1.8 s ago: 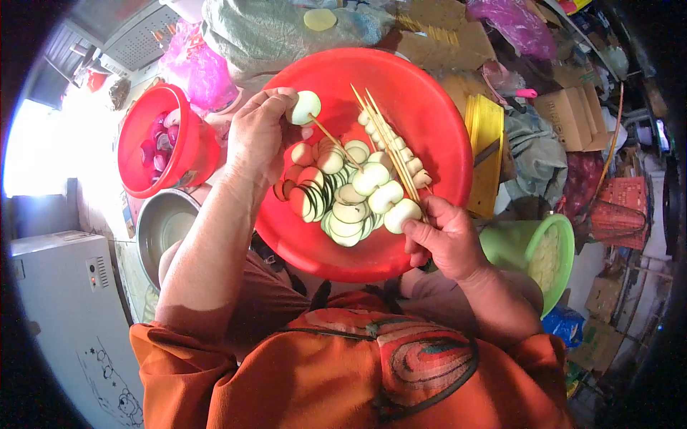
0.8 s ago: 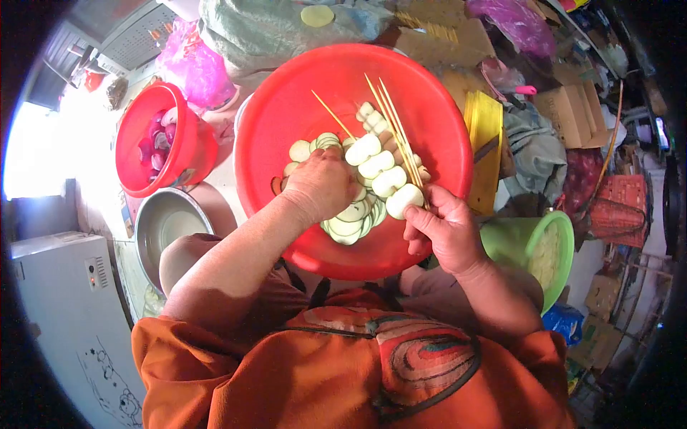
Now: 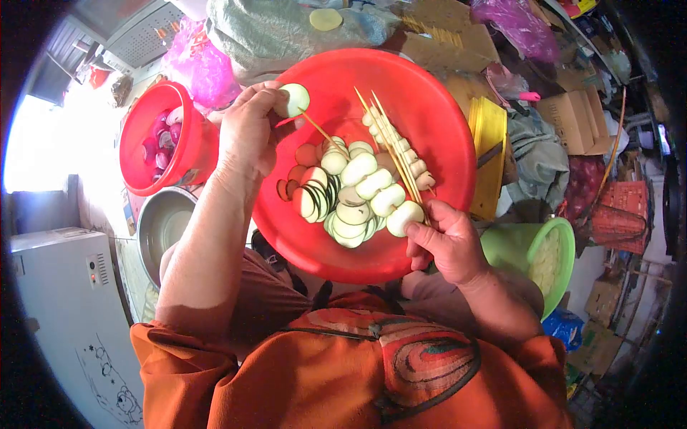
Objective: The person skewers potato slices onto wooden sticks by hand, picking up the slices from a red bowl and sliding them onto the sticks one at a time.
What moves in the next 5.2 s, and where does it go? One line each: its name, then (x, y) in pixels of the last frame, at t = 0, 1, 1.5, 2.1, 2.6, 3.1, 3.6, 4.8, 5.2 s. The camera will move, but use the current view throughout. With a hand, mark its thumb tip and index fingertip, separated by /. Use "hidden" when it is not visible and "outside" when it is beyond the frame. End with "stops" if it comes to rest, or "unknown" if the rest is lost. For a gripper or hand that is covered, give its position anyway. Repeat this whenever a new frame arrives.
wooden skewer with vegetable slices: (361, 171) (371, 161) (381, 160) (359, 170) (364, 168) (369, 165) (376, 161) (360, 168) (364, 169)
bunch of bare wooden skewers: (392, 146) (397, 138) (407, 135) (390, 145) (392, 145) (394, 143) (403, 136) (389, 146) (393, 146)
pale round vegetable slice: (359, 168) (369, 159) (376, 154) (359, 170) (363, 168) (368, 164) (373, 157) (360, 168) (364, 170)
pale round vegetable slice: (292, 100) (356, 144) (364, 140) (346, 156) (350, 154) (358, 150) (363, 145) (349, 156) (352, 157)
pale round vegetable slice: hidden hidden hidden (293, 101) (311, 110) (347, 137) (353, 132) (337, 142) (340, 143)
pale round vegetable slice: hidden hidden hidden hidden hidden hidden hidden (294, 100) (309, 110)
left hand: (275, 94)/(280, 85) (344, 130)/(351, 138) (350, 188)/(344, 178) (279, 97)/(284, 90) (295, 99)/(304, 94) (336, 125)/(343, 132) (334, 152)/(323, 158) (281, 94)/(287, 88) (293, 96)/(303, 94)
right hand: (410, 224)/(407, 225) (412, 214)/(404, 211) (418, 210)/(411, 204) (409, 222)/(405, 222) (411, 223)/(407, 223) (410, 218)/(405, 214) (417, 212)/(410, 204) (408, 222)/(404, 221) (410, 224)/(405, 220)

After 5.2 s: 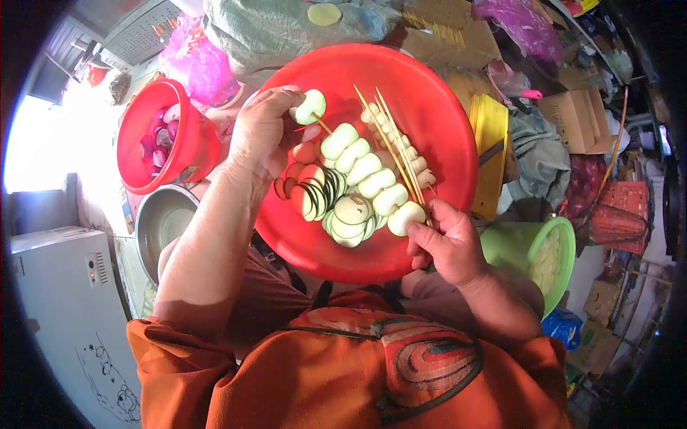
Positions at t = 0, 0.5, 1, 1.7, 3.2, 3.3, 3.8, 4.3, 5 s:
wooden skewer with vegetable slices: (364, 168) (368, 161) (382, 153) (366, 163) (370, 157) (386, 144) (410, 136) (411, 148) (411, 148)
bunch of bare wooden skewers: (394, 145) (400, 137) (413, 130) (399, 138) (404, 134) (418, 125) (431, 123) (450, 129) (411, 143)
pale round vegetable slice: (364, 169) (368, 160) (380, 151) (366, 164) (368, 158) (385, 144) (411, 136) (415, 147) hidden
pale round vegetable slice: (352, 156) (357, 146) (370, 137) (354, 150) (357, 146) (376, 131) (404, 125) (408, 137) hidden
pale round vegetable slice: (339, 142) (346, 133) (360, 124) (341, 137) (347, 133) (366, 120) (398, 117) (402, 129) hidden
pale round vegetable slice: (308, 107) (332, 116) (348, 108) (326, 121) (338, 121) (357, 108) (392, 110) (396, 123) hidden
pale round vegetable slice: hidden hidden hidden (299, 94) (329, 108) (348, 98) (386, 104) (391, 115) hidden
left hand: (292, 93)/(301, 91) (317, 105)/(324, 112) (341, 148)/(332, 151) (288, 90)/(291, 86) (313, 99)/(325, 105) (315, 99)/(321, 105) (343, 169)/(334, 147) (356, 163)/(355, 149) (359, 192)/(360, 183)
right hand: (411, 225)/(406, 220) (414, 214)/(409, 210) (425, 209)/(417, 206) (416, 219)/(411, 218) (416, 211)/(409, 207) (426, 201)/(419, 196) (440, 171)/(438, 172) (470, 177)/(475, 176) (449, 198)/(444, 188)

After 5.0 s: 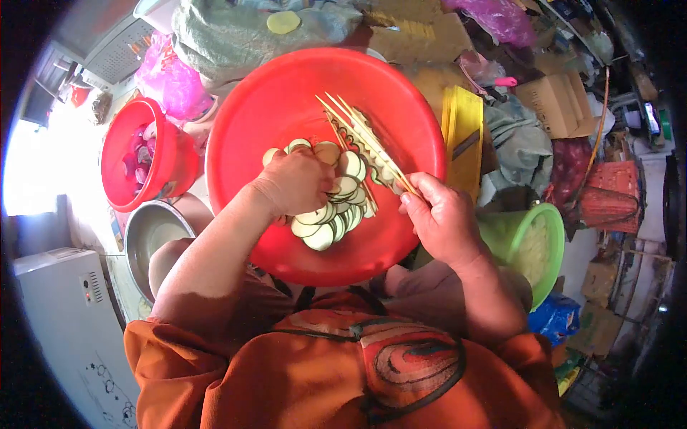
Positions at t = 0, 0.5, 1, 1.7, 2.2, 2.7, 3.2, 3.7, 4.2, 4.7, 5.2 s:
wooden skewer with vegetable slices: hidden hidden hidden hidden (330, 170) (328, 174) (330, 193) (310, 197) (389, 158) (413, 139) (349, 163)
bunch of bare wooden skewers: (367, 142) (356, 149) (356, 144) (332, 161) (336, 159) (344, 162) (355, 169) (377, 170) (443, 150) (464, 135) (407, 148)
pale round vegetable slice: hidden hidden hidden (297, 158) (271, 127) (267, 119) (272, 133) (303, 190) (429, 226) (444, 216) (415, 228)
left hand: (323, 195)/(324, 185) (347, 188)/(338, 172) (345, 189)/(342, 171) (292, 162)/(286, 157) (261, 120)/(267, 115) (254, 115)/(259, 105) (255, 121)/(264, 115) (280, 174)/(293, 172) (405, 191)/(401, 196) (366, 192)/(355, 182) (245, 82)/(248, 70)
right hand: (411, 193)/(406, 184) (397, 201)/(393, 190) (398, 201)/(393, 190) (373, 209)/(368, 202) (369, 221)/(363, 204) (375, 229)/(379, 228) (378, 247)/(386, 248) (395, 253)/(388, 252) (440, 240)/(423, 229) (457, 226)/(437, 221) (426, 236)/(411, 233)

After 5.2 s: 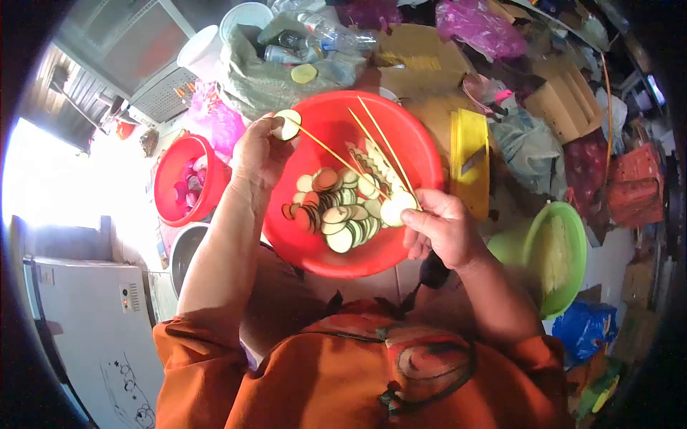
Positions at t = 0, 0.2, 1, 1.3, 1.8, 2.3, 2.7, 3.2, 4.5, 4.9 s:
wooden skewer with vegetable slices: (346, 164) (337, 163) (334, 167) (331, 161) (341, 149) (336, 155) (324, 160) (330, 161) (338, 153) (338, 156)
bunch of bare wooden skewers: (384, 150) (379, 149) (368, 149) (359, 141) (368, 134) (364, 138) (354, 142) (356, 138) (363, 135) (364, 137)
pale round vegetable slice: (399, 208) (395, 208) (386, 204) (379, 199) (381, 186) (379, 190) (374, 197) (376, 195) (377, 187) (378, 189)
pale round vegetable slice: (287, 124) (277, 122) (282, 130) (343, 168) (367, 171) (364, 176) (358, 184) (361, 182) (363, 173) (364, 176)
pale round vegetable slice: hidden hidden hidden hidden hidden (321, 151) (272, 124) (278, 124) (349, 161) (349, 164)
left hand: (278, 119)/(280, 111) (267, 117)/(269, 110) (269, 123)/(279, 119) (329, 155)/(340, 164) (319, 160)/(315, 159) (311, 144)/(312, 146) (265, 123)/(266, 117) (262, 121)/(267, 115) (333, 176)/(328, 174) (322, 162)/(317, 162)
right hand: (407, 213)/(398, 214) (404, 212)/(397, 216) (394, 207)/(391, 211) (386, 202)/(382, 204) (388, 187)/(382, 190) (386, 189)/(381, 194) (379, 197)/(377, 202) (381, 196)/(379, 200) (384, 188)/(378, 187) (385, 190)/(381, 192)

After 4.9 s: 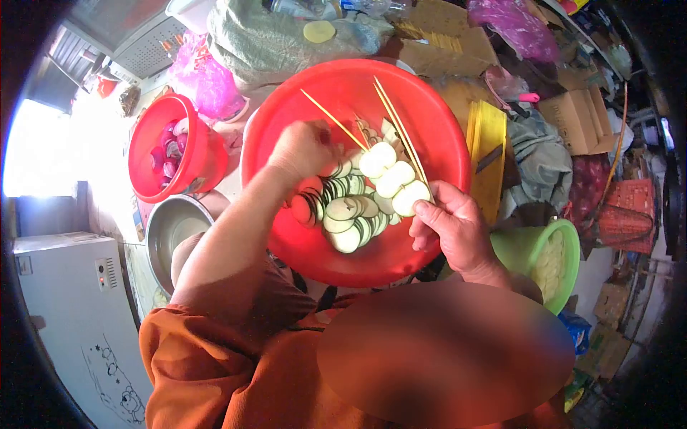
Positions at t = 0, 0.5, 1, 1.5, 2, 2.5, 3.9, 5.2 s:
wooden skewer with vegetable slices: (364, 148) (351, 153) (351, 157) (363, 147) (366, 145) (361, 151) (351, 159) (358, 157)
bunch of bare wooden skewers: (401, 129) (388, 132) (386, 133) (396, 128) (399, 127) (395, 133) (384, 138) (391, 137)
pale round vegetable slice: (411, 198) (405, 207) (405, 208) (407, 198) (409, 195) (407, 201) (400, 210) (404, 207)
pale round vegetable slice: (395, 179) (388, 187) (388, 190) (392, 179) (394, 177) (392, 182) (385, 192) (388, 188)
pale round vegetable slice: (378, 160) (369, 168) (369, 170) (377, 161) (379, 159) (376, 165) (368, 174) (373, 171)
pale round vegetable slice: hidden (277, 90) (289, 100) (361, 145) (365, 144) (360, 151) (351, 159) (358, 156)
pale round vegetable slice: hidden hidden hidden hidden hidden hidden (293, 104) (343, 142)
left hand: (333, 144)/(326, 142) (266, 86)/(266, 78) (274, 90)/(283, 84) (351, 127)/(356, 137) (341, 160)/(330, 156) (326, 163)/(317, 154) (281, 93)/(292, 95) (298, 110)/(300, 109)
right hand: (421, 202)/(412, 202) (412, 210)/(407, 211) (412, 211)/(406, 212) (416, 203)/(408, 203) (419, 198)/(410, 197) (416, 204)/(408, 204) (408, 213)/(401, 210) (414, 208)/(406, 209)

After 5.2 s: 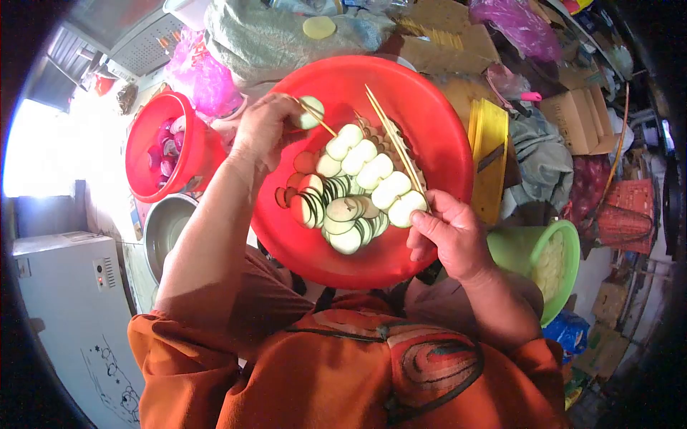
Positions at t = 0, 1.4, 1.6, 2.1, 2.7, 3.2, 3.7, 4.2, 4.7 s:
wooden skewer with vegetable slices: (360, 158) (359, 151) (364, 151) (366, 152) (352, 157) (356, 156) (359, 154) (382, 136) (387, 142)
bunch of bare wooden skewers: (394, 137) (392, 133) (400, 130) (402, 132) (388, 136) (390, 133) (395, 133) (425, 123) (428, 125)
pale round vegetable slice: (407, 209) (404, 205) (408, 202) (410, 203) (403, 210) (405, 207) (406, 206) (424, 192) (429, 195)
pale round vegetable slice: (391, 190) (389, 187) (393, 182) (395, 184) (387, 192) (390, 190) (391, 187) (410, 171) (415, 176)
pale round vegetable slice: (375, 172) (374, 168) (378, 165) (380, 166) (370, 173) (372, 171) (375, 169) (396, 151) (401, 157)
pale round vegetable slice: (360, 157) (359, 152) (364, 150) (366, 152) (353, 158) (356, 156) (360, 154) (382, 136) (387, 142)
pale round vegetable slice: (345, 142) (346, 138) (351, 137) (353, 138) (339, 144) (342, 141) (346, 139) (372, 121) (376, 128)
pale round vegetable slice: (308, 113) (333, 124) (339, 125) (342, 128) (325, 131) (327, 128) (332, 127) (360, 109) (365, 117)
pale round vegetable slice: hidden hidden hidden hidden (279, 94) (296, 101) (318, 114) (352, 100) (355, 108)
left hand: (297, 108)/(299, 107) (321, 113)/(330, 124) (309, 105)/(314, 114) (333, 156)/(324, 154) (273, 89)/(273, 80) (281, 88)/(290, 86) (303, 100)/(314, 106) (335, 124)/(336, 124) (355, 148)/(356, 141)
right hand: (417, 211)/(409, 211) (412, 210)/(404, 207) (416, 206)/(408, 205) (420, 205)/(411, 204) (412, 213)/(404, 213) (413, 210)/(407, 209) (415, 211)/(407, 209) (432, 197)/(424, 195) (439, 199)/(429, 197)

